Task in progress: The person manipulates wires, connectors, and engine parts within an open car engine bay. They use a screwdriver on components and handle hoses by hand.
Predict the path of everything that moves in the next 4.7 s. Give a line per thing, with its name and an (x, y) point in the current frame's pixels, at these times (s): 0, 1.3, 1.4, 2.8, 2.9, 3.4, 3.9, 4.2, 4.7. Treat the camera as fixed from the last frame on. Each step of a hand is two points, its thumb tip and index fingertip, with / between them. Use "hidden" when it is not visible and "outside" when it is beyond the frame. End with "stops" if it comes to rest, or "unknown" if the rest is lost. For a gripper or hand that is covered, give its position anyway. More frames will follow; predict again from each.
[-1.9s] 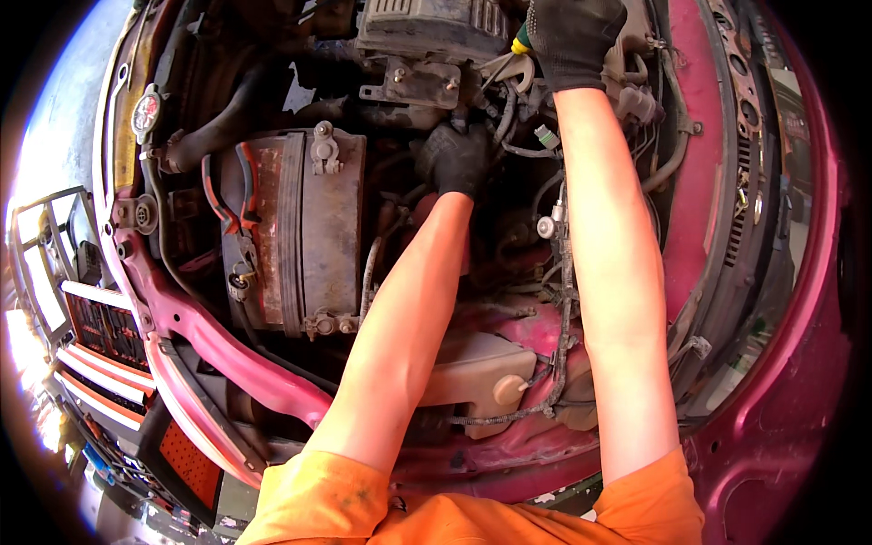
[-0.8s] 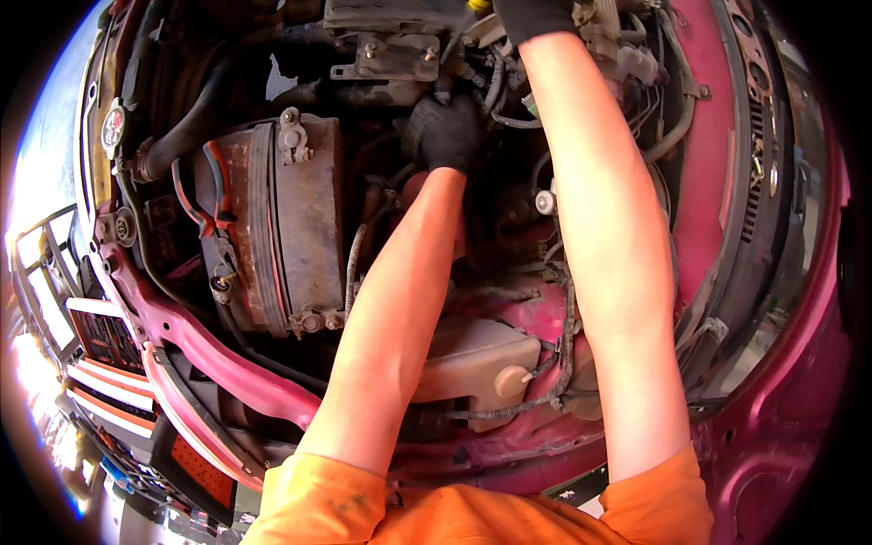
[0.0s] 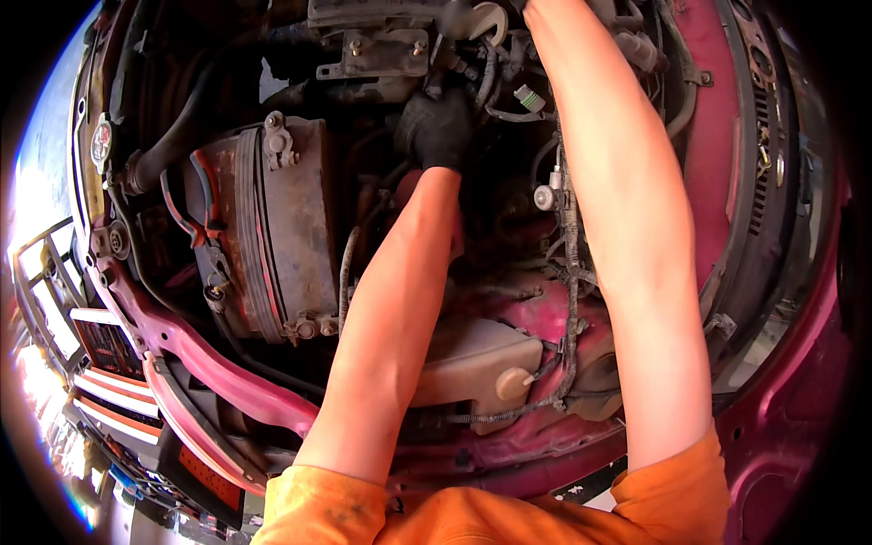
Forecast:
green and yellow screwdriver: (444, 34) (478, 6) (483, 14) (512, 42) (501, 33) (492, 20) outside (510, 16) (510, 24)
black rubber hose: (433, 93) (433, 90) (435, 89) (426, 94) (430, 96) (445, 95) (447, 95) (452, 93) (454, 89)
left hand: (464, 80)/(439, 103) (456, 85)/(440, 105) (454, 86)/(437, 104) (453, 88)/(430, 102) (458, 93)/(434, 104) (465, 92)/(444, 100) (461, 93)/(443, 98) (469, 93)/(451, 89) (474, 84)/(448, 77)

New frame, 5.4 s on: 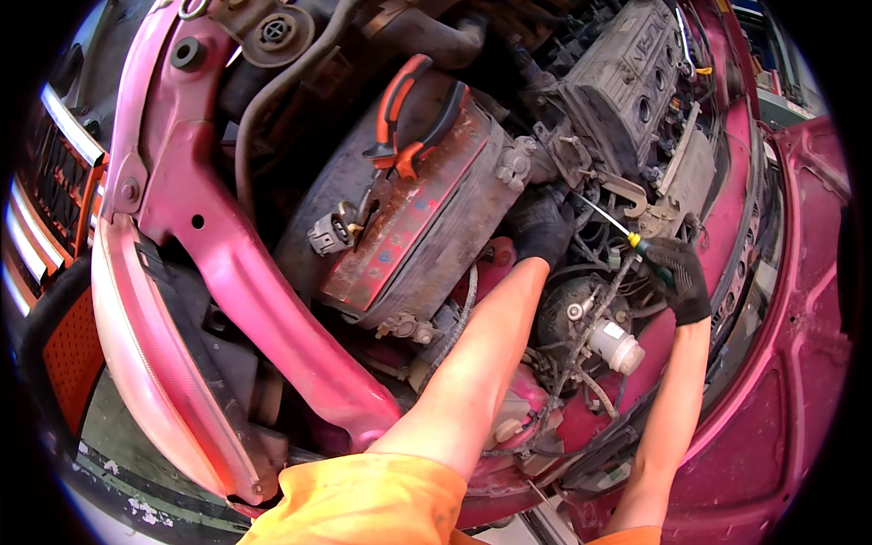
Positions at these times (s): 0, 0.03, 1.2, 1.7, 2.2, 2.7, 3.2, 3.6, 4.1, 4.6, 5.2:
green and yellow screwdriver: (635, 240) (638, 239) (647, 206) (590, 212) (700, 233) (699, 231) (661, 326) (479, 268) (511, 290) (500, 272) (527, 263)
black rubber hose: (559, 198) (560, 196) (559, 204) (551, 195) (529, 180) (538, 179) (551, 188) (519, 210) (542, 222) (546, 189) (534, 190)
left hand: (570, 206)/(565, 183) (569, 206)/(563, 183) (573, 215)/(555, 197) (569, 205)/(546, 197) (529, 197)/(527, 186) (535, 224)/(540, 200) (550, 233)/(557, 197) (547, 206)/(542, 192) (516, 212)/(521, 192) (526, 163)/(519, 146) (497, 211)/(494, 196)
right hand: (657, 252)/(649, 243) (657, 254)/(651, 242) (689, 198)/(677, 189) (602, 221)/(601, 216) (734, 214)/(733, 204) (723, 229)/(727, 221) (677, 273)/(673, 263) (514, 230)/(507, 222) (545, 240)/(551, 211) (537, 226)/(570, 200) (547, 215)/(551, 197)

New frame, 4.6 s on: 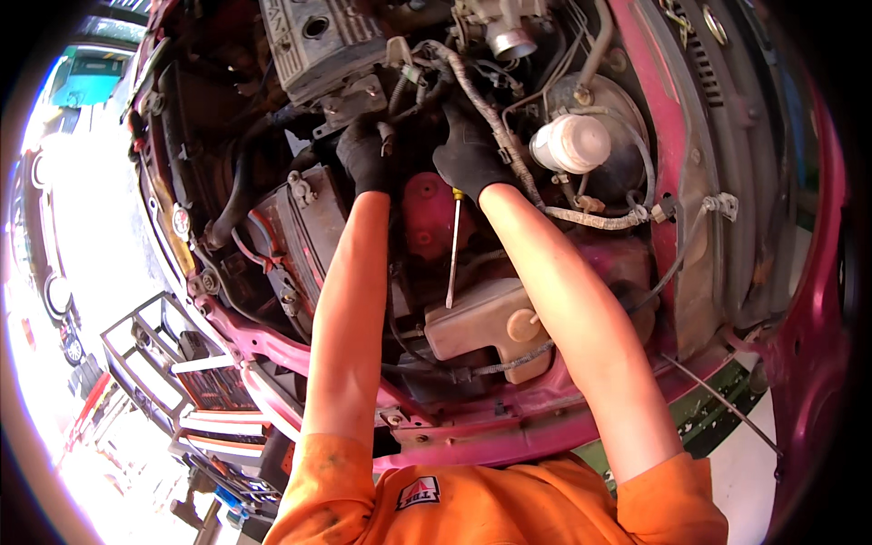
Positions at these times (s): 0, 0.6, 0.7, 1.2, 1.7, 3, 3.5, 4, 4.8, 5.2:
green and yellow screwdriver: (458, 195) (487, 158) (487, 165) (486, 177) (450, 187) hidden (469, 180) (485, 175) (464, 190) (477, 196)
black rubber hose: (416, 113) (428, 115) (435, 111) (430, 109) (441, 110) (418, 122) (420, 118) (432, 113) (419, 115) (430, 111)
left hand: (383, 124)/(375, 118) (431, 155)/(425, 146) (462, 162)/(449, 150) (436, 132)/(441, 121) (439, 125)/(443, 107) (435, 166)/(428, 148) (434, 149)/(434, 132) (438, 146)/(439, 131) (439, 131)/(435, 116) (433, 120)/(430, 105)
right hand: (435, 142)/(440, 91) (447, 119)/(441, 102) (453, 125)/(449, 114) (461, 115)/(459, 110) (458, 110)/(445, 106) (433, 112)/(433, 109) (439, 111)/(453, 120) (457, 114)/(475, 119) (442, 125)/(442, 122) (454, 129)/(459, 128)

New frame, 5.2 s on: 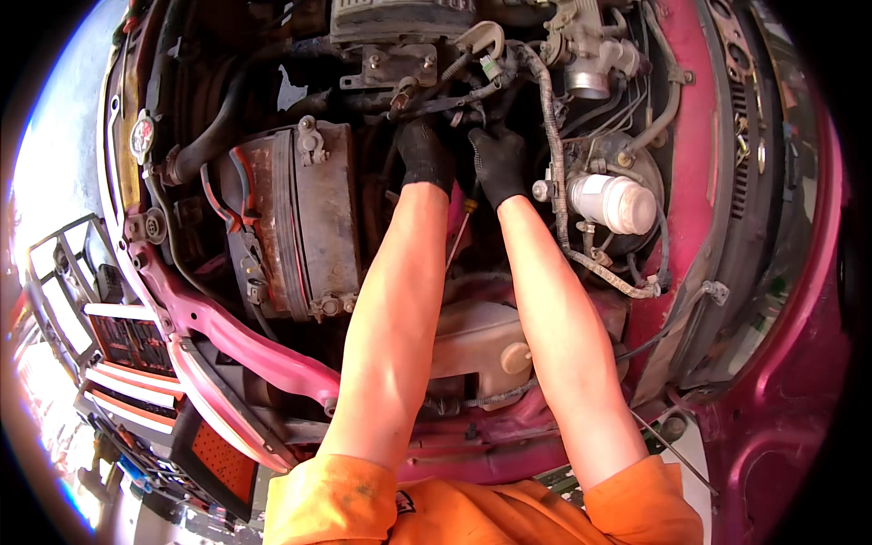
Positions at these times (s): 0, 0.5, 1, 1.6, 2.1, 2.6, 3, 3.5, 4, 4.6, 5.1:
green and yellow screwdriver: (470, 206) (493, 194) (642, 145) (508, 32) (497, 15) (499, 22) (500, 23) (500, 24) (501, 25) (495, 20) (493, 21)
black rubber hose: (450, 104) (476, 102) (446, 109) (457, 105) (443, 99) (463, 105) (443, 109) (446, 100) (451, 103) (445, 98) (444, 102)
left hand: (448, 113)/(449, 97) (480, 115)/(429, 71) (488, 131)/(473, 111) (506, 140)/(474, 98) (468, 123)/(458, 113) (469, 120)/(459, 112) (463, 110)/(437, 118) (477, 106)/(457, 115) (466, 104)/(448, 110) (466, 108)/(438, 96) (468, 111)/(449, 105)
right hand: (471, 131)/(473, 132) (522, 94)/(515, 92) (616, 5)/(603, 15) outside outside outside outside outside outside outside outside

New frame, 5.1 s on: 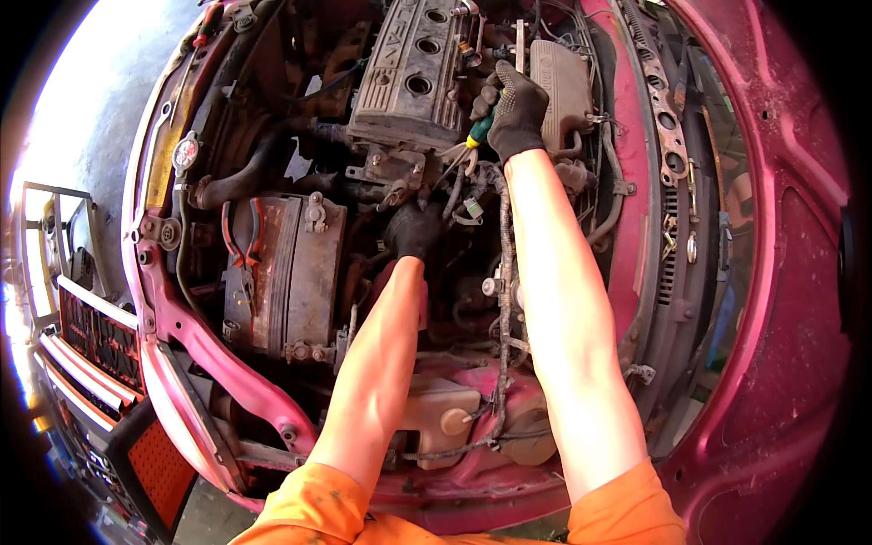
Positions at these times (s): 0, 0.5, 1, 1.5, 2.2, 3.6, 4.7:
green and yellow screwdriver: (473, 140) (476, 144) (468, 136) (479, 138) (458, 137) hidden (620, 198)
black rubber hose: (424, 202) (426, 194) (418, 194) (427, 197) (430, 194) (429, 200) (397, 193)
left hand: (442, 212)/(428, 204) (445, 205)/(431, 203) (442, 206)/(411, 182) (453, 208)/(426, 185) (449, 205)/(431, 182) (441, 199)/(434, 202) (423, 212)/(398, 200)
right hand: (498, 62)/(493, 76) (505, 67)/(498, 85) (501, 52)/(491, 73) (512, 53)/(507, 73) (483, 58)/(468, 64) (412, 159)/(414, 173) (684, 104)/(672, 105)

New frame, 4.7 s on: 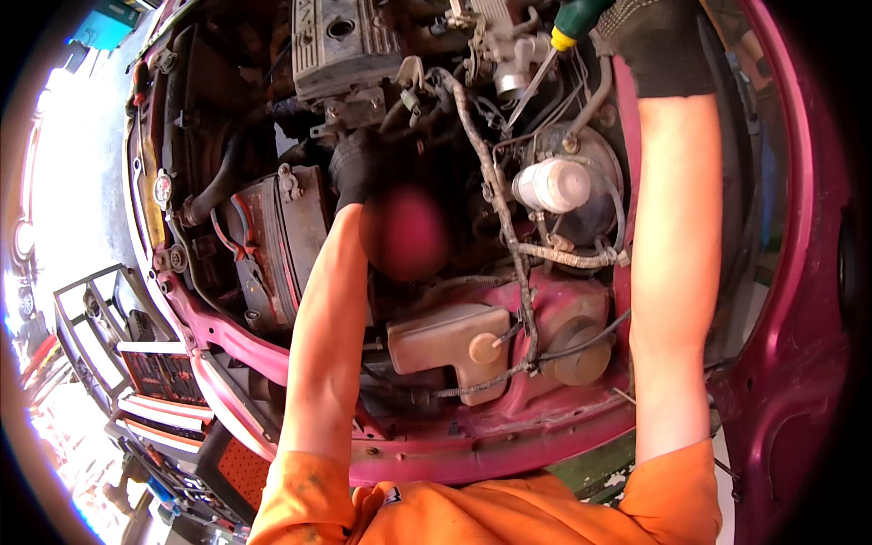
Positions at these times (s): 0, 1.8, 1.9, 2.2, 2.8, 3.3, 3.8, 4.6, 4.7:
green and yellow screwdriver: (563, 40) (430, 27) (423, 30) (377, 54) (403, 63) (412, 84) (468, 64) (496, 97) (496, 96)
black rubber hose: (371, 136) (396, 125) (397, 126) (400, 134) (391, 127) (403, 129) (420, 125) (414, 123) (413, 123)
left hand: (403, 144)/(376, 143) (450, 136)/(411, 119) (453, 138)/(413, 120) (467, 146)/(436, 126) (410, 135)/(400, 124) (407, 113)/(407, 143) (429, 125)/(428, 136) (426, 123)/(418, 125) (423, 125)/(416, 127)
right hand: outside outside outside outside outside (432, 64)/(412, 56) (490, 68)/(472, 43) (511, 102)/(513, 85) (511, 104)/(514, 88)

